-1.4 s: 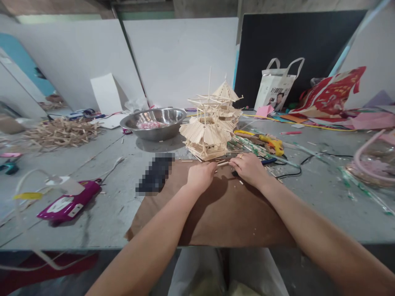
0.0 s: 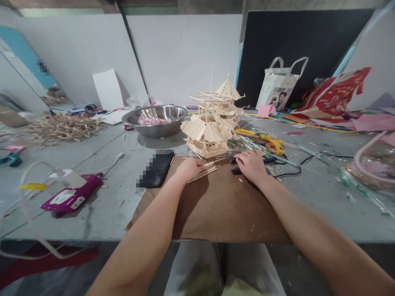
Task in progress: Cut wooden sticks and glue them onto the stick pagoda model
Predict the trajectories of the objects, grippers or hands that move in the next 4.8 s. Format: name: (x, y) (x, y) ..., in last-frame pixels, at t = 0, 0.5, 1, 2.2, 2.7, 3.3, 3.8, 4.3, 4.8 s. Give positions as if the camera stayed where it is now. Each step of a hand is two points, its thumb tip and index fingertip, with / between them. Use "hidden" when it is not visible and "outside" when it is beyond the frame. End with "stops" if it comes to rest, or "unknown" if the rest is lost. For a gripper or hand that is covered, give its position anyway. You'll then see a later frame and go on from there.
short wooden stick: (202, 174) (203, 176) (208, 180) stops
long wooden stick: hidden hidden hidden hidden (242, 134) (239, 149) stops
clear green-printed stick wrapper: hidden hidden hidden hidden (237, 140) (232, 154) stops
left hand: (204, 168)/(203, 171) (203, 168)/(202, 170) (207, 166)/(206, 169) (207, 165)/(208, 168) (222, 163)/(221, 157) (219, 164)/(216, 172) (219, 165)/(216, 172) (219, 164)/(215, 171) (216, 163)/(213, 169)

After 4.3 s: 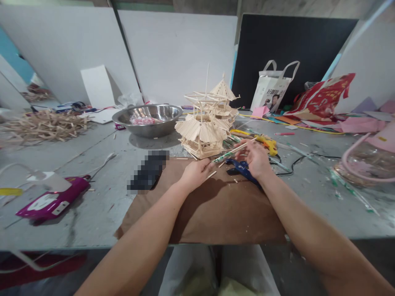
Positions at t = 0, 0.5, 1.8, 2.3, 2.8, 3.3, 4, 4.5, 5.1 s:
short wooden stick: (211, 175) (211, 175) (211, 175) (211, 175) (211, 175) (211, 175) (210, 177) (215, 160) (214, 168)
long wooden stick: (235, 150) (237, 150) (271, 146) (246, 151) (229, 155) (223, 161) (245, 145) (253, 140) (232, 154)
clear green-printed stick wrapper: (226, 155) (227, 155) (220, 153) (195, 162) (179, 172) stops
left hand: (214, 165)/(210, 172) (211, 164)/(208, 170) (196, 159)/(193, 159) (186, 162)/(186, 160) (215, 167)/(212, 171) (209, 159)/(211, 172) (208, 178)/(205, 178) (212, 166)/(213, 164) (217, 168)/(217, 167)
right hand: (245, 144)/(240, 145) (258, 139)/(256, 141) (301, 143)/(297, 144) (272, 140)/(269, 141) (249, 142)/(247, 143) (228, 164)/(222, 163) (246, 149)/(240, 141) (253, 141)/(246, 142) (229, 155)/(227, 159)

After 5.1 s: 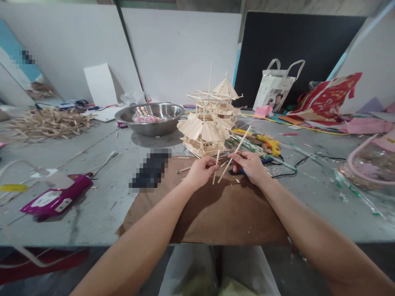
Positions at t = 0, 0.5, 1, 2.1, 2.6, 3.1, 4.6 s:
left hand: (220, 167)/(219, 166) (223, 169)/(219, 170) (223, 172)/(221, 170) (224, 170)/(220, 177) (223, 168)/(218, 175) (223, 165)/(221, 174) (226, 173)/(222, 182)
right hand: (232, 154)/(229, 158) (238, 150)/(235, 153) (241, 148)/(237, 150) (242, 147)/(239, 151) (234, 154)/(230, 157) (240, 152)/(235, 150) (223, 167)/(220, 169)

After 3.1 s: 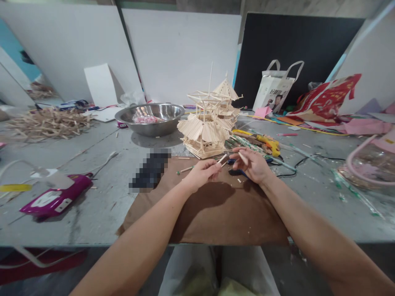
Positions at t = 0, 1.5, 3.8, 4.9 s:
blue-handled cutters: (239, 169) (239, 169) (245, 159) (233, 158)
short wooden stick: (219, 162) (222, 170) (209, 155) (214, 161)
long wooden stick: (235, 154) (230, 155) (213, 140) (227, 148)
left hand: (223, 166)/(221, 174) (226, 174)/(222, 182) (211, 162)/(208, 169) (209, 167)/(208, 168)
right hand: (240, 152)/(235, 150) (223, 167)/(220, 169) (253, 167)/(250, 159) (239, 169)/(231, 153)

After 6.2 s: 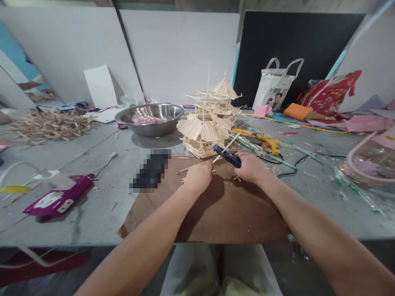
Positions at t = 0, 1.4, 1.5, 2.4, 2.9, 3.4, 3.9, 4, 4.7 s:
short wooden stick: (215, 160) (211, 154) (211, 154) (208, 154) (209, 154) (209, 154) (208, 154) (208, 154) (205, 154)
long wooden stick: (226, 147) (235, 144) (236, 145) (235, 148) (235, 148) (236, 148) (235, 149) (235, 149) (232, 146)
left hand: (209, 168)/(209, 170) (216, 160)/(215, 166) (217, 160)/(216, 165) (218, 163)/(215, 166) (218, 162)/(216, 167) (217, 162)/(217, 167) (217, 162)/(217, 168) (217, 162)/(216, 168) (217, 161)/(214, 163)
right hand: (236, 167)/(235, 162) (234, 164)/(230, 151) stops

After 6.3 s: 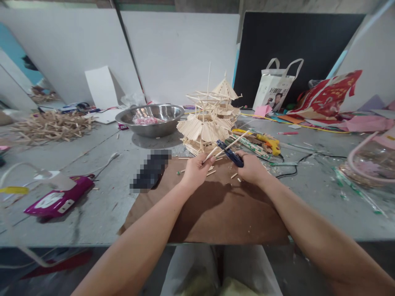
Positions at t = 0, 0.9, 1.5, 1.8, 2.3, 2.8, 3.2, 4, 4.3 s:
blue-handled cutters: (233, 156) (233, 158) (233, 157) (232, 156) (233, 158) (235, 165) (231, 168) stops
short wooden stick: (209, 155) (207, 154) (207, 153) (207, 155) (205, 153) (213, 158) (215, 163) stops
long wooden stick: (232, 145) (233, 147) (233, 146) (231, 147) (228, 145) (227, 153) (226, 161) stops
right hand: (235, 166)/(231, 159) (233, 167)/(229, 154) (234, 168)/(233, 160) (233, 166)/(229, 152) (235, 168)/(229, 151) (234, 158)/(237, 162) (230, 162)/(229, 162) stops

